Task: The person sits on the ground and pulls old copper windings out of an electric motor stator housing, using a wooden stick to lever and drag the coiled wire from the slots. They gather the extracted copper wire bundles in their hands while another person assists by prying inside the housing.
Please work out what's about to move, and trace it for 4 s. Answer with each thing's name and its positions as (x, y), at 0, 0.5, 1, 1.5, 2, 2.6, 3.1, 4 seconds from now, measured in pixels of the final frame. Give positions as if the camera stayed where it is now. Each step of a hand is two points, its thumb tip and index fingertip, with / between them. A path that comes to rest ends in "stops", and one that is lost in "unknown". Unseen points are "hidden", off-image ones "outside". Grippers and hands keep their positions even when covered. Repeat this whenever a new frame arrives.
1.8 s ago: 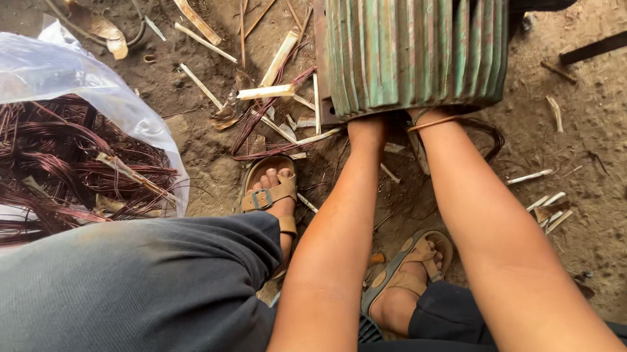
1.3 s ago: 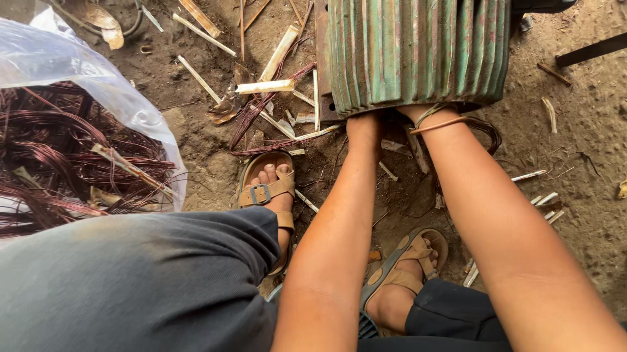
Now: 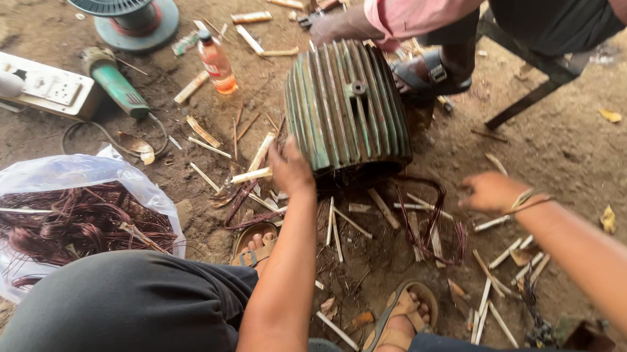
left hand: (290, 134)/(274, 138) (313, 125)/(286, 131) (311, 126)/(287, 132) (309, 124)/(286, 130) (305, 123)/(295, 125) (315, 116)/(286, 125) (316, 118)/(291, 125) (311, 121)/(286, 128)
right hand: (457, 205)/(459, 184) (475, 196)/(480, 175) (477, 195)/(485, 176) (479, 197)/(490, 177) (491, 206)/(500, 185) (492, 213)/(506, 203) (489, 210)/(506, 197) (506, 206)/(516, 199)

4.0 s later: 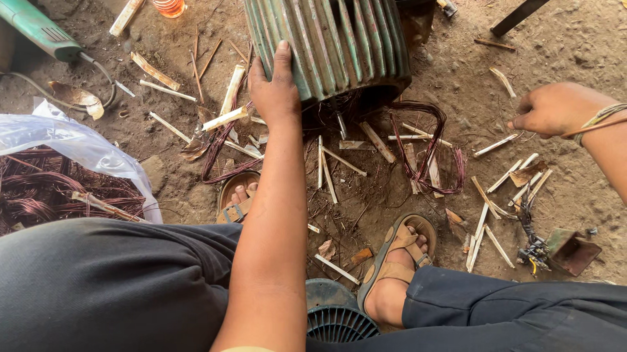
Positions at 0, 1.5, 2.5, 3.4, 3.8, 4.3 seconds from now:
right hand: (510, 125)/(521, 117) (485, 140)/(492, 132) (437, 154)/(445, 147) (323, 163)/(334, 127) (326, 160)/(332, 134) (320, 153)/(328, 147)

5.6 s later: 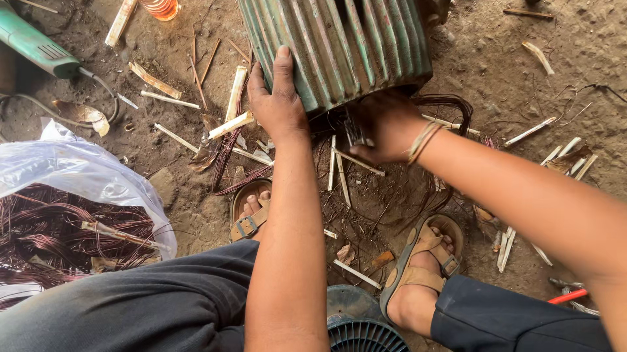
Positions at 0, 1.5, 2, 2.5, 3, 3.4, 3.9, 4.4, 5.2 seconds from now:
left hand: (282, 54)/(260, 61) (278, 49)/(265, 52) (277, 50)/(258, 56) (278, 53)/(262, 57) (300, 21)/(257, 19) (312, 19)/(259, 16) (323, 15)/(260, 16) (333, 21)/(270, 21) (321, 11)/(265, 10)
right hand: (355, 149)/(354, 110) (436, 175)/(435, 156) (361, 137)/(365, 143) (361, 107)/(352, 107) (354, 99)/(343, 101) (357, 94)/(348, 94) (367, 84)/(350, 93) (392, 77)/(354, 79) (372, 134)/(366, 139)

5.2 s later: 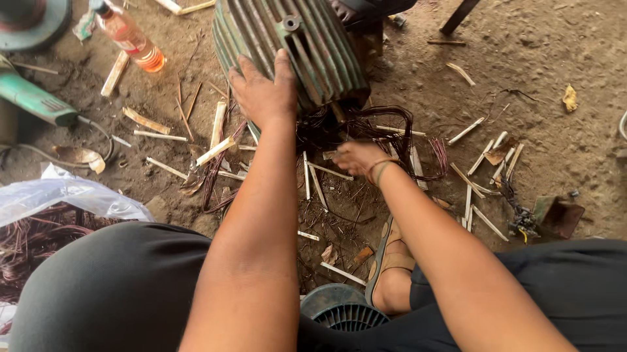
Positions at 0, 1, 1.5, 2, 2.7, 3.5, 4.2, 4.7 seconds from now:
left hand: (282, 53)/(237, 56) (273, 54)/(232, 56) (276, 58)/(234, 58) (278, 60)/(237, 60) (274, 58)/(232, 58) (273, 57)/(232, 57) (267, 60)/(228, 60) (266, 60)/(228, 60)
right hand: (338, 147)/(335, 153) (329, 174)/(328, 178) (331, 186)/(332, 188) (385, 84)/(391, 96) (330, 29)/(349, 31) (336, 39)/(339, 62) (335, 44)/(337, 57) (333, 45)/(341, 74)

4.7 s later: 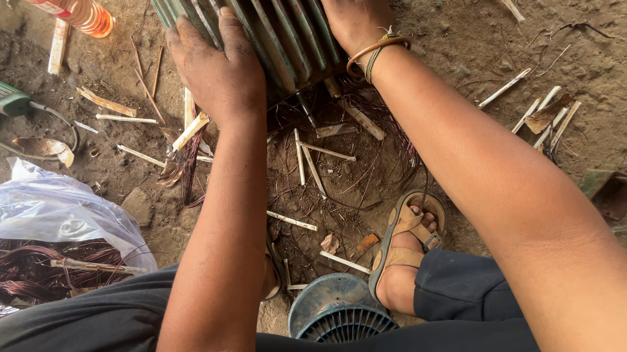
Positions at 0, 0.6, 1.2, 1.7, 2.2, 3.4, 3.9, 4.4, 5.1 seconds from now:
copper winding bundle with paper insulation: hidden hidden hidden hidden hidden (324, 120) (324, 120) (324, 120) (334, 135)
left hand: (225, 16)/(178, 18) (225, 16)/(177, 17) (225, 16)/(178, 14) (224, 15)/(176, 16) (224, 17)/(177, 18) (229, 6)/(187, 8) (265, 149)/(269, 149) (276, 131)/(273, 135) (304, 118)/(291, 118)
right hand: outside/(337, 21) outside/(338, 27) outside/(339, 28) outside/(339, 28) outside/(337, 25) outside outside (388, 65)/(387, 88) (345, 113)/(366, 106)

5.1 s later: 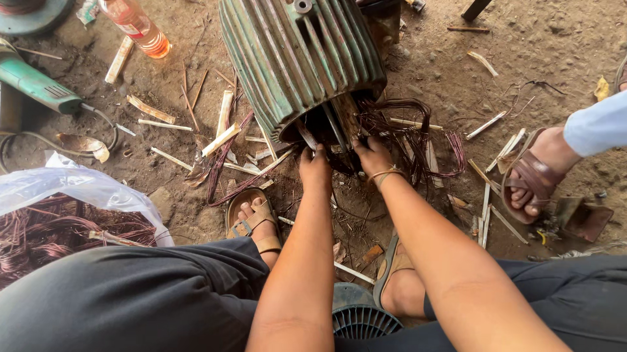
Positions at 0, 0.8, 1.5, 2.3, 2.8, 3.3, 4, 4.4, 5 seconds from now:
copper winding bundle with paper insulation: (343, 156) (341, 154) (342, 156) (342, 157) (339, 153) (365, 189) (415, 141) (396, 116) (400, 119)
left hand: (320, 138)/(306, 140) (321, 138)/(313, 146) (317, 137)/(310, 143) (318, 139)/(311, 140) (307, 129)/(302, 136) (346, 174)/(337, 180) (388, 133)/(398, 130) (367, 97)/(377, 97) (383, 119)/(383, 111)
right hand: (353, 139)/(370, 137) (346, 137)/(364, 131) (343, 138)/(366, 136) (342, 120)/(337, 127) (338, 103)/(336, 117) (374, 154)/(369, 173) (424, 111)/(423, 113) (430, 86)/(412, 95) (428, 83)/(413, 90)

